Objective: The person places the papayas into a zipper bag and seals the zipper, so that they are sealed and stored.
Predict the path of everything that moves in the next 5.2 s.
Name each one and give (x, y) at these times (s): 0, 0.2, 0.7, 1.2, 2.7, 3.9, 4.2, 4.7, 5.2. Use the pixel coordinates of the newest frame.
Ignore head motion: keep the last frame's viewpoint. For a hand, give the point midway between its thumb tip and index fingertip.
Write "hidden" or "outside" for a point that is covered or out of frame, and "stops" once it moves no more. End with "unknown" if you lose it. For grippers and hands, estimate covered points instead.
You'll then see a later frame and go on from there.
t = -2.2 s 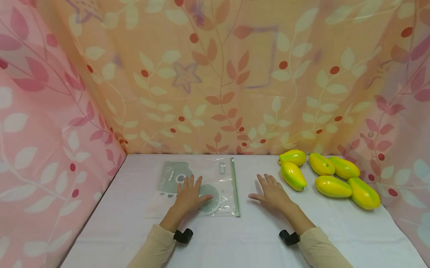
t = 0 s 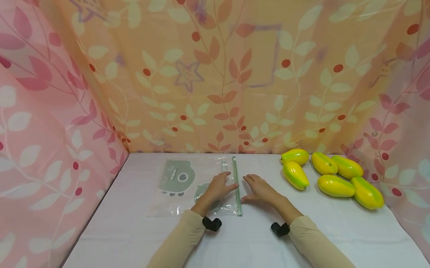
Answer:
left hand: (234, 180) (235, 181) (235, 183) (234, 184) (233, 187) (235, 193) (236, 192) (232, 191) (229, 192)

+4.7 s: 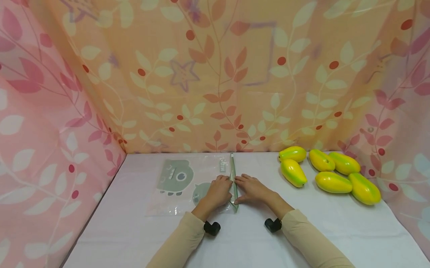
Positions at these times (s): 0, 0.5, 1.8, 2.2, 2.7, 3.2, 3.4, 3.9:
right hand: (234, 193) (234, 193) (234, 193) (233, 193) (234, 193) (236, 193) (239, 190) (256, 177)

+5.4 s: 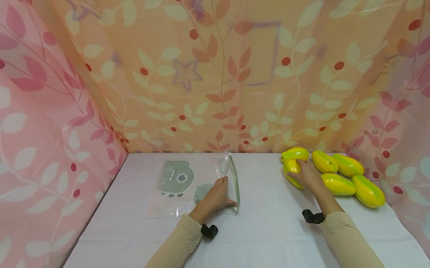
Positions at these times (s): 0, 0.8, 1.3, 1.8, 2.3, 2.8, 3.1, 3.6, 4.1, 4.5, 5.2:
yellow-green papaya: (295, 174) (295, 174) (293, 174) (287, 175) (279, 176) (270, 177) (266, 176) (257, 177) (246, 176) (241, 176) (239, 176)
right hand: (293, 167) (294, 169) (292, 168) (286, 168) (278, 170) (270, 170) (264, 170) (255, 171) (245, 170) (239, 170) (238, 170)

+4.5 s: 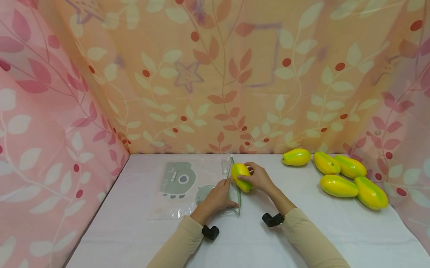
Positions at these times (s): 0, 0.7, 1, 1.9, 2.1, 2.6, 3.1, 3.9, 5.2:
yellow-green papaya: (242, 177) (240, 177) (240, 177) (240, 177) (240, 177) (241, 177) (240, 178) (236, 174) (229, 171)
left hand: (234, 193) (233, 190) (230, 185) (226, 186) (227, 187) (227, 186) (229, 181) (232, 177) (235, 180)

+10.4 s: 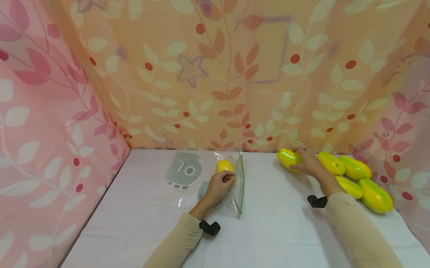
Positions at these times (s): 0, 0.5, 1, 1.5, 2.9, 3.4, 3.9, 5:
yellow-green papaya: (225, 170) (225, 170) (225, 170) (225, 170) (219, 170) (217, 169) (214, 169) (208, 169)
yellow-green papaya: (290, 160) (286, 164) (274, 169) (264, 173) (242, 177) (238, 173) (235, 171) (228, 170)
right hand: (291, 159) (286, 164) (275, 167) (265, 171) (244, 177) stops

